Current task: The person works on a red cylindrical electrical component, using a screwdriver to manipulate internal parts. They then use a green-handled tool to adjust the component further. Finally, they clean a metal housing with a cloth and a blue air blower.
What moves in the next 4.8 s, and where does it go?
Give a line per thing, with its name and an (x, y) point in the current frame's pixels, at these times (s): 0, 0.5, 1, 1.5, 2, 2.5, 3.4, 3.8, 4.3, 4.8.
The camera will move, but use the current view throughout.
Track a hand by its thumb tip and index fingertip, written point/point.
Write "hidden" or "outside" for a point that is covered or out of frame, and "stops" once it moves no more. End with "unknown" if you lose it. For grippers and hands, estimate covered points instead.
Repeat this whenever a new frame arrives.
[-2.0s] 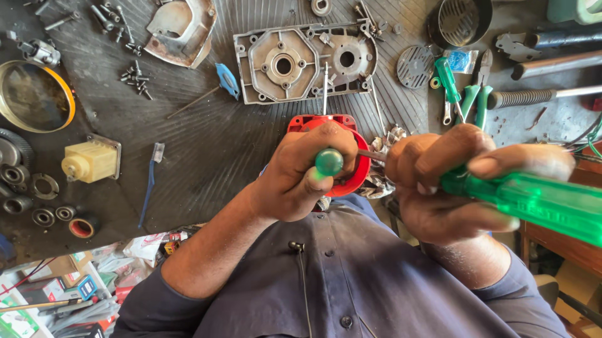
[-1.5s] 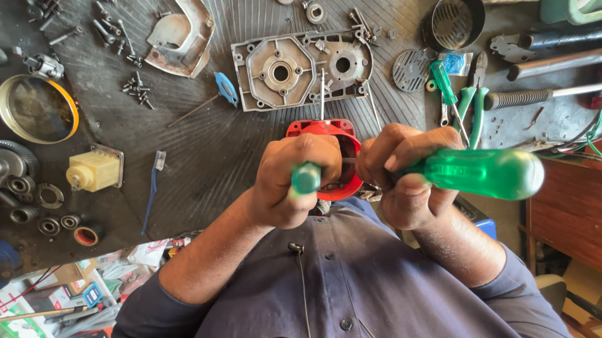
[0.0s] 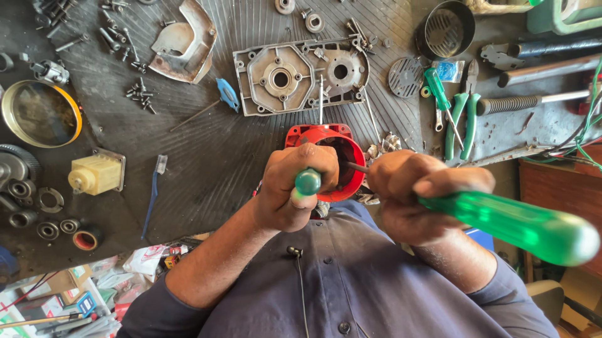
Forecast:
small green-handled screwdriver: (308, 183) (300, 179) (306, 177) (311, 174) (314, 176) (311, 170) (319, 163) (181, 191) (330, 219) (382, 229)
large green-handled screwdriver: (470, 208) (444, 180) (437, 180) (447, 198) (439, 192) (437, 186) (423, 181) (534, 158) (197, 119) (391, 190)
left hand: (315, 195)/(328, 177) (304, 199)/(321, 160) (313, 191)/(327, 173) (315, 188)/(328, 173) (319, 189)/(332, 174) (314, 186)/(329, 171) (317, 176)/(332, 166) (237, 217)/(270, 174) (274, 161)/(261, 153) (370, 250)/(362, 206)
right hand: (456, 228)/(432, 180) (442, 203)/(406, 170) (438, 203)/(396, 173) (440, 220)/(404, 184) (434, 213)/(393, 182) (432, 209)/(390, 179) (417, 199)/(383, 168) (581, 198)/(501, 147) (367, 197)/(382, 112) (387, 275)/(387, 162)

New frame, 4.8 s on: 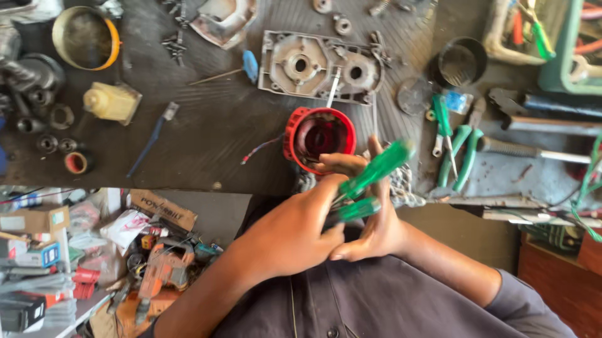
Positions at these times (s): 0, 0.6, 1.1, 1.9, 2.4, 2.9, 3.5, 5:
red cylindrical motor housing: (321, 139) (321, 139) (321, 139) (321, 139) (321, 139) (321, 139) (321, 141) (301, 183)
small green-handled screwdriver: (354, 211) (468, 155) (556, 105) hidden hidden hidden hidden hidden
large green-handled screwdriver: (372, 175) (427, 172) (554, 130) hidden hidden hidden hidden hidden
long screwdriver with cloth-wrapped handle: (331, 97) (331, 97) (331, 97) (331, 97) (331, 97) (331, 97) (299, 199) (160, 150)
left hand: (337, 229)/(341, 186) (436, 194)/(415, 175) (558, 166)/(549, 113) unknown
right hand: (347, 257)/(374, 147) (493, 146)/(473, 145) (509, 138)/(492, 125) unknown

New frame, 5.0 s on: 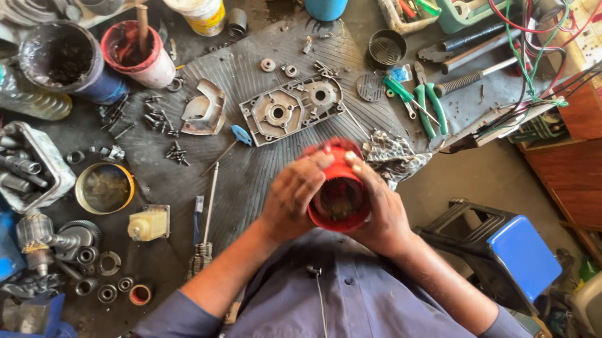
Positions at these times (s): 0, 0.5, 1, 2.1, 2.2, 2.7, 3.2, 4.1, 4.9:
red cylindrical motor housing: (337, 190) (272, 12) (278, 26) stops
dirty patterned cloth rag: (393, 157) (393, 157) (386, 158) (452, 223) (501, 237) outside outside outside outside
left hand: (333, 193)/(324, 172) (289, 31)/outside (271, 24)/outside (443, 282)/(456, 224) (474, 292)/(488, 238) outside outside outside outside
right hand: (331, 215)/(359, 165) (399, 189)/(429, 165) (381, 184)/(381, 161) (487, 192)/(458, 203) (545, 207)/(495, 214) outside/(576, 204) outside outside outside

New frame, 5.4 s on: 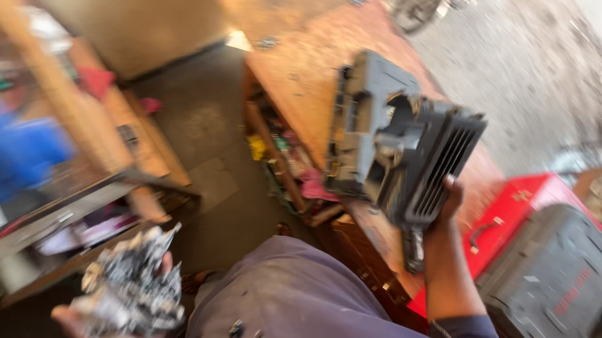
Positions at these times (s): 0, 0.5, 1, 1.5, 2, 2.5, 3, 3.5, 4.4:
dirty patterned cloth rag: (130, 284) outside outside outside outside outside outside outside outside
gray vented metal housing: (428, 164) outside outside hidden hidden outside outside outside outside
left hand: (31, 293)/(107, 224) outside outside outside outside outside outside outside outside
right hand: (448, 177)/(425, 155) (165, 241)/(122, 230) outside outside unknown

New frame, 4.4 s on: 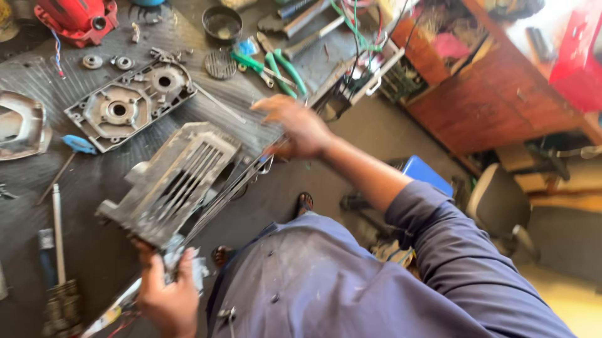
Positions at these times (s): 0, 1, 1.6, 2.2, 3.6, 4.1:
dirty patterned cloth rag: (182, 263) (271, 303) (190, 275) (193, 196) (160, 210) (165, 208)
gray vented metal housing: (174, 183) (191, 170) stops
blue air blower: hidden outside (406, 165) (340, 224) outside outside
left hand: (192, 249)/(144, 239) (244, 298)/(232, 297) (159, 291)/(143, 297) (194, 194)/(181, 181) (167, 194)/(160, 191) (168, 185)/(155, 177)
right hand: (272, 145)/(273, 114) outside (426, 148)/(425, 157) (348, 218)/(356, 220) outside outside

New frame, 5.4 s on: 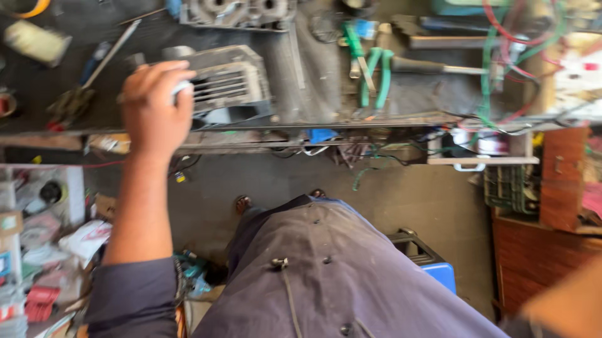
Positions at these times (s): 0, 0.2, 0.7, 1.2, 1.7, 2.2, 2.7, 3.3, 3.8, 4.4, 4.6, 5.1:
dirty patterned cloth rag: (181, 91) (187, 89) (179, 88) (177, 82) (178, 82) (177, 83) (173, 74) (178, 106) (184, 104) (192, 98) stops
blue air blower: (508, 219) (483, 240) (306, 225) (302, 225) (306, 239) (306, 245) (307, 244) (293, 265) (275, 271) (268, 275) (271, 273) (273, 272)
left hand: (185, 87)/(187, 80) (193, 90)/(189, 76) (187, 90)/(186, 68) (187, 85)/(183, 71) (184, 85)/(181, 73) (184, 84)/(182, 72) (176, 74)/(174, 69) (188, 122)/(195, 83) (191, 126)/(202, 77) (195, 113)/(195, 87) stops
right hand: outside/(595, 130) (501, 222)/(485, 226) (318, 230)/(324, 240) (313, 226)/(316, 229) (320, 252)/(321, 245) (318, 258)/(322, 255) (314, 262)/(322, 260) (303, 275)/(309, 277) (280, 280)/(295, 269) (273, 274)/(286, 272) stops

